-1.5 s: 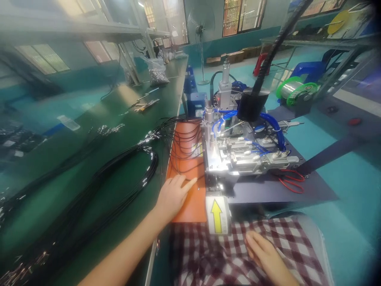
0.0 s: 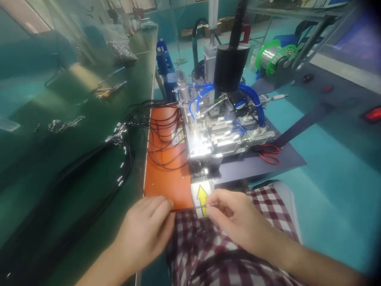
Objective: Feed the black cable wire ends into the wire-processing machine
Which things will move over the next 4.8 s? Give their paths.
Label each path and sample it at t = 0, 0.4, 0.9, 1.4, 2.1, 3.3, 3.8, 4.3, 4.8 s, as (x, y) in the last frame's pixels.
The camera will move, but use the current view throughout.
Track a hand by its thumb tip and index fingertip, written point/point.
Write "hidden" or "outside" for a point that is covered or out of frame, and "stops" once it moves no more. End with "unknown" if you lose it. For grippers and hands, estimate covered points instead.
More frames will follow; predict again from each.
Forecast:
black cable with stripped wire ends: (185, 209) (153, 188) (156, 187) (157, 188) (152, 191) (158, 174) stops
left hand: (174, 212)/(177, 214) (198, 206)/(202, 211) (202, 208)/(206, 208) (208, 216)/(209, 223) (202, 199)/(199, 206) (203, 185)/(202, 191) (206, 187)/(204, 190) stops
right hand: (208, 207)/(208, 213) (210, 204)/(207, 201) (210, 200)/(210, 205) (210, 203)/(206, 211) (220, 202)/(205, 203) (207, 189)/(208, 194) (210, 184)/(206, 185) (211, 185)/(206, 188) (210, 188)/(206, 190)

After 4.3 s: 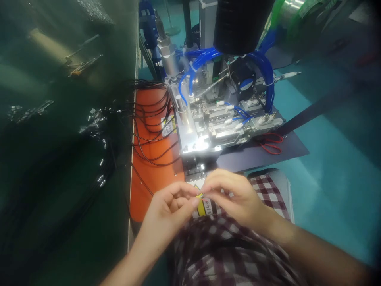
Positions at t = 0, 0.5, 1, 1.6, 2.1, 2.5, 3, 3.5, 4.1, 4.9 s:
left hand: (202, 198)/(199, 197) (202, 198)/(198, 196) (203, 201)/(201, 202) (203, 197)/(201, 200) (202, 204)/(203, 206) (202, 207)/(203, 207) (202, 210)/(200, 210) (201, 201)/(198, 204) (200, 205)/(199, 210) (200, 208)/(199, 212)
right hand: (208, 191)/(202, 196) (206, 194)/(201, 198) (217, 196)/(207, 195) (218, 208)/(204, 200) (206, 198)/(209, 204) (206, 198)/(208, 207) (204, 199)/(206, 209) (206, 194)/(201, 198) (207, 197)/(202, 203) (206, 202)/(206, 210)

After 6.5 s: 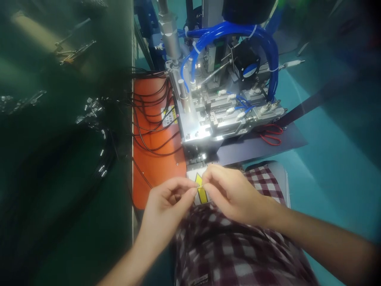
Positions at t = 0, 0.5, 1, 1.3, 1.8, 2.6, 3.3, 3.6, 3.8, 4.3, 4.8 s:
black cable with stripped wire ends: (142, 174) (143, 167) (146, 157) (145, 156) (145, 159) (146, 158) (150, 156) (152, 157) (151, 152) stops
left hand: (199, 189)/(198, 189) (198, 177)/(194, 185) (197, 164)/(194, 172) (197, 163)/(193, 172) (192, 161)/(192, 170) (190, 161)/(189, 173) (195, 167)/(197, 165) (192, 162)/(197, 158) (188, 161)/(198, 157) (185, 163)/(196, 157) (185, 164)/(195, 158)
right hand: (208, 184)/(210, 192) (204, 173)/(202, 180) (203, 158)/(201, 164) (198, 166)/(199, 169) (199, 161)/(199, 168) (194, 164)/(194, 173) (208, 156)/(209, 160) stops

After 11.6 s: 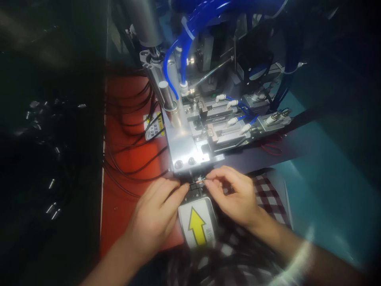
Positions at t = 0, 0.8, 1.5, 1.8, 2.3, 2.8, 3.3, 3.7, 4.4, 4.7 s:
right hand: (209, 182)/(207, 182) (206, 179)/(206, 184) (204, 179)/(207, 185) stops

